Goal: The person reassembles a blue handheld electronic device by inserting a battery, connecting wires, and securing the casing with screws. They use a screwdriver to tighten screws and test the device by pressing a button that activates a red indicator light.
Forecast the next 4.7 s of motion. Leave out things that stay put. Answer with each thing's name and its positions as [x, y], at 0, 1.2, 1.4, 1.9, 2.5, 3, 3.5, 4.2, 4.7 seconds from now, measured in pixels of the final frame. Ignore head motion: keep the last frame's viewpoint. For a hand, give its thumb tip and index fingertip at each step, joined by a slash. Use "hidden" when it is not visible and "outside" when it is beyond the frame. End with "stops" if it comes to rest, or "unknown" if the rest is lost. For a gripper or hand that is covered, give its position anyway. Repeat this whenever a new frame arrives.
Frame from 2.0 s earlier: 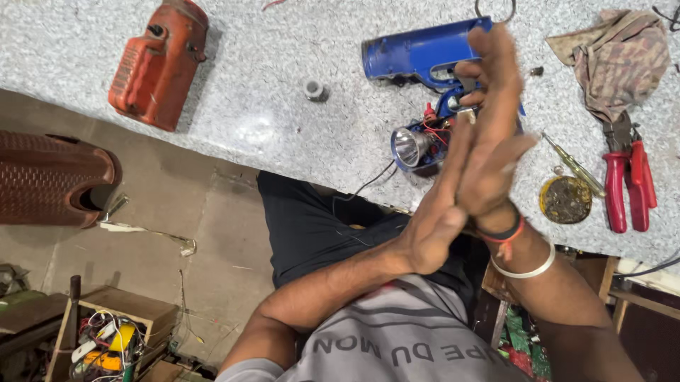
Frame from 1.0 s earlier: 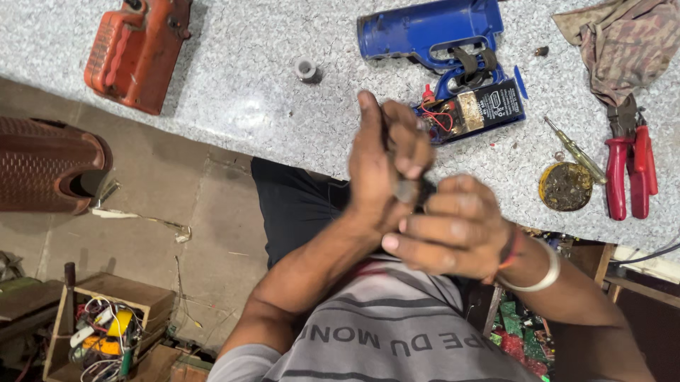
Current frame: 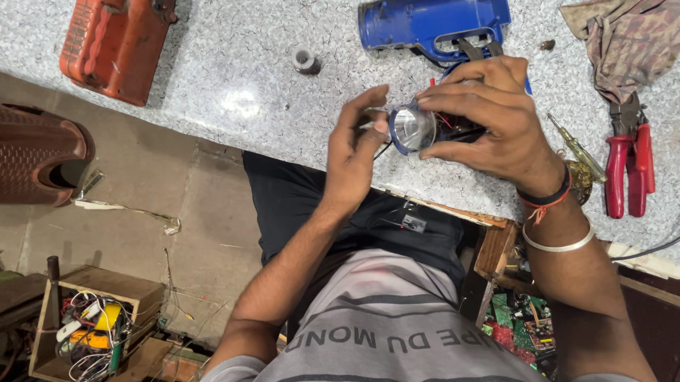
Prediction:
blue torch body half with battery and reflector: [459, 115] [455, 111] [469, 106] [484, 110] [482, 98] [490, 98] [500, 95] [488, 103] [488, 96]
left hand: [383, 124]/[382, 92] [428, 158]/[407, 89] [426, 157]/[415, 102] [416, 154]/[421, 102] [430, 149]/[434, 102] [427, 116]/[431, 100] [428, 111]/[429, 96] [421, 115]/[417, 108] [423, 115]/[428, 108]
right hand: [421, 162]/[425, 108] [444, 133]/[432, 95] [476, 101]/[472, 77] [457, 115]/[451, 96] [445, 150]/[457, 130] [440, 123]/[445, 114] [435, 135]/[443, 115] [438, 115]/[450, 113] [448, 138]/[444, 120]

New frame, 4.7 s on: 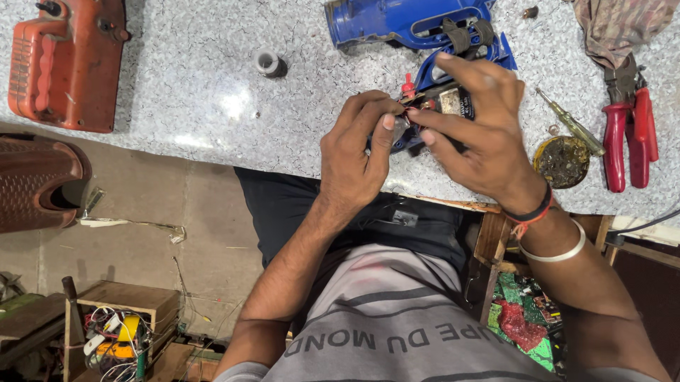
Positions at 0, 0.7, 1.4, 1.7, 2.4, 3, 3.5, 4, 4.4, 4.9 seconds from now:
blue torch casing cover half: [407, 17] [407, 17] [407, 17] [407, 17] [407, 17] [407, 17] [429, 31] [451, 45] [468, 56] [449, 76]
left hand: [390, 117]/[396, 106] [396, 118]/[398, 106] [401, 118]/[400, 105] [405, 123]/[400, 107] [405, 128]/[400, 111] [413, 157]/[384, 88] [404, 147]/[386, 80] [402, 146]/[385, 79] stops
right hand: [424, 135]/[416, 117] [418, 131]/[431, 123] [418, 128]/[423, 116] [416, 134]/[420, 119] [422, 115]/[425, 103] [476, 41]/[471, 17] unknown

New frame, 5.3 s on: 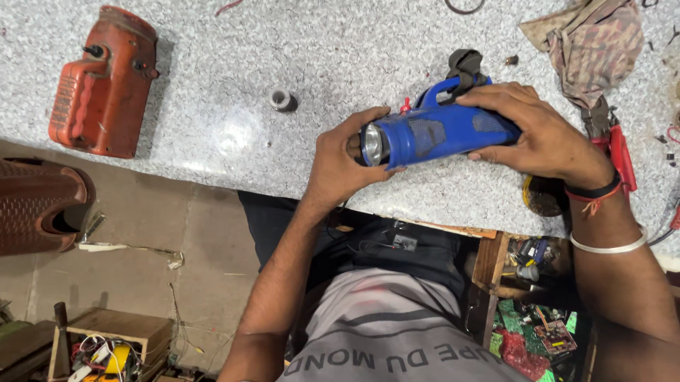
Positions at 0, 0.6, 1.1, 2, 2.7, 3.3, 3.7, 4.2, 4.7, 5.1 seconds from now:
blue torch body half with battery and reflector: [438, 140] [434, 138] [437, 134] [442, 128] [433, 135] [441, 130] [432, 122] [435, 125] [431, 121] [430, 120]
blue torch casing cover half: [444, 132] [435, 130] [438, 127] [444, 130] [432, 146] [442, 142] [437, 131] [440, 133] [435, 129] [435, 129]
left hand: [400, 169]/[385, 110] [405, 172]/[385, 108] [408, 168]/[387, 106] [414, 160]/[398, 119] [417, 175]/[406, 128] [413, 178]/[405, 134] [400, 183]/[377, 126] [394, 183]/[377, 131] stops
right hand: [472, 165]/[460, 102] [467, 162]/[452, 102] [445, 165]/[434, 97] [467, 112]/[479, 77] [419, 112]/[457, 113] [433, 158]/[458, 134] [430, 173]/[455, 151] [425, 179]/[447, 158] stops

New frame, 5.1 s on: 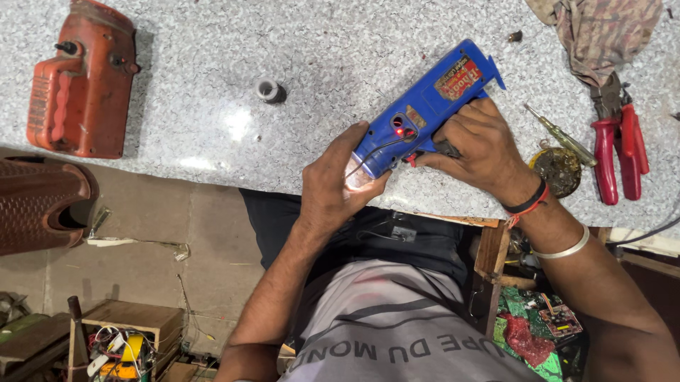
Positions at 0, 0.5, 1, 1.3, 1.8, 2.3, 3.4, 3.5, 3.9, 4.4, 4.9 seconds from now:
blue torch body half with battery and reflector: [425, 108] [423, 111] [411, 104] [412, 102] [411, 104] [421, 98] [408, 110] [411, 116] [414, 121] [414, 123] [410, 115]
blue torch casing cover half: [429, 118] [428, 120] [418, 112] [418, 110] [418, 112] [428, 107] [407, 99] [408, 104] [412, 108] [412, 110] [411, 126]
yellow-green tester screwdriver: [560, 135] [560, 135] [560, 135] [560, 135] [560, 135] [579, 117] [495, 35] [502, 38] [541, 70] [519, 96] [562, 83]
left hand: [388, 174]/[364, 123] [387, 175]/[361, 126] [388, 173]/[353, 130] [389, 172]/[353, 129] [391, 170]/[359, 124] [393, 164]/[376, 97] [362, 162]/[365, 104] [361, 165]/[367, 105] [364, 172]/[372, 113] [371, 170]/[378, 111] [372, 165]/[370, 104]
right hand: [417, 170]/[443, 147] [417, 169]/[440, 147] [484, 301]/[499, 259] outside [580, 87]/[588, 78] [569, 119]/[578, 111] [486, 43]/[488, 34] [488, 46]/[490, 34] [503, 80]/[511, 59] [488, 96]/[496, 65] [531, 78]/[532, 62]

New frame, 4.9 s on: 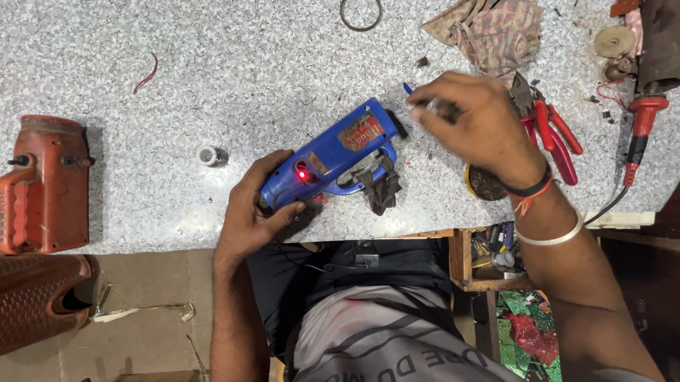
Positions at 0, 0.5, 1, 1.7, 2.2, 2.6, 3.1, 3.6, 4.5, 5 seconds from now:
blue torch body half with battery and reflector: [327, 157] [322, 152] [320, 160] [324, 157] [328, 162] [330, 162] [325, 157] [331, 157] [331, 169] [320, 177]
blue torch casing cover half: [331, 167] [329, 164] [325, 169] [329, 166] [323, 153] [326, 152] [329, 166] [334, 164] [328, 162] [316, 168]
yellow-green tester screwdriver: [440, 108] [401, 125] [403, 138] [439, 118] [417, 137] [428, 156] [410, 146] [501, 92] [428, 71] [394, 106]
left hand: [303, 209]/[289, 156] [299, 198]/[278, 159] [299, 205]/[278, 159] [302, 203]/[281, 157] [302, 208]/[284, 159] [305, 210]/[289, 160] [303, 207]/[284, 157] [311, 205]/[285, 159] [308, 211]/[281, 164] [303, 219]/[273, 176]
right hand: [419, 106]/[417, 93] [380, 134]/[377, 102] [374, 147]/[379, 111] [423, 130]/[418, 118] [413, 144]/[410, 133] [402, 159]/[395, 149] [395, 144]/[388, 139] [479, 87]/[476, 80] [432, 75]/[437, 69] [387, 103]/[389, 93]

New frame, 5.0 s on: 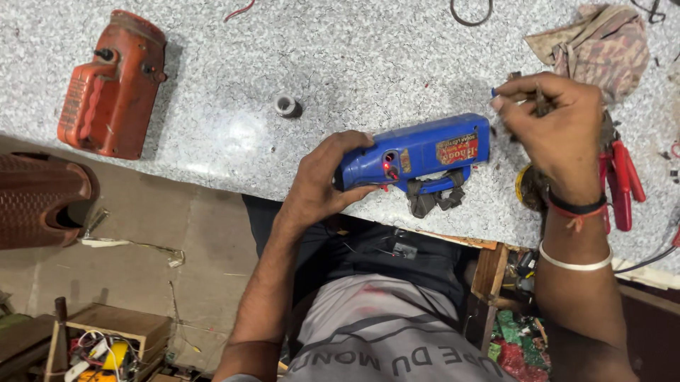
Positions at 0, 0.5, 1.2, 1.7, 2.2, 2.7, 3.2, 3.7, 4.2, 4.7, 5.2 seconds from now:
blue torch body half with battery and reflector: [413, 154] [401, 161] [409, 156] [403, 155] [408, 164] [406, 163] [411, 153] [411, 154] [407, 149] [404, 173] [406, 192]
blue torch casing cover half: [412, 143] [401, 165] [408, 147] [403, 160] [408, 165] [408, 169] [412, 157] [413, 159] [409, 157] [407, 182] [410, 200]
yellow-green tester screwdriver: [538, 100] [382, 119] [440, 46] [389, 96] [402, 109] [384, 104] [405, 198] [406, 203] [559, 167] [563, 173] [533, 161]
left hand: [378, 191]/[368, 139] [372, 191]/[349, 124] [373, 195]/[360, 139] [373, 196]/[364, 146] [374, 198]/[371, 148] [377, 199]/[371, 148] [376, 190]/[367, 143] [378, 193]/[367, 142] [376, 187]/[368, 135] [375, 219]/[362, 167] [372, 235]/[360, 183]
right hand: [497, 100]/[502, 90] [364, 151]/[357, 137] [409, 65]/[413, 53] [379, 127]/[392, 102] [400, 131]/[405, 117] [385, 118]/[391, 109] [388, 199]/[382, 187] [388, 191]/[390, 174] [546, 172]/[564, 157] [550, 173]/[576, 168] [506, 151]/[518, 143]

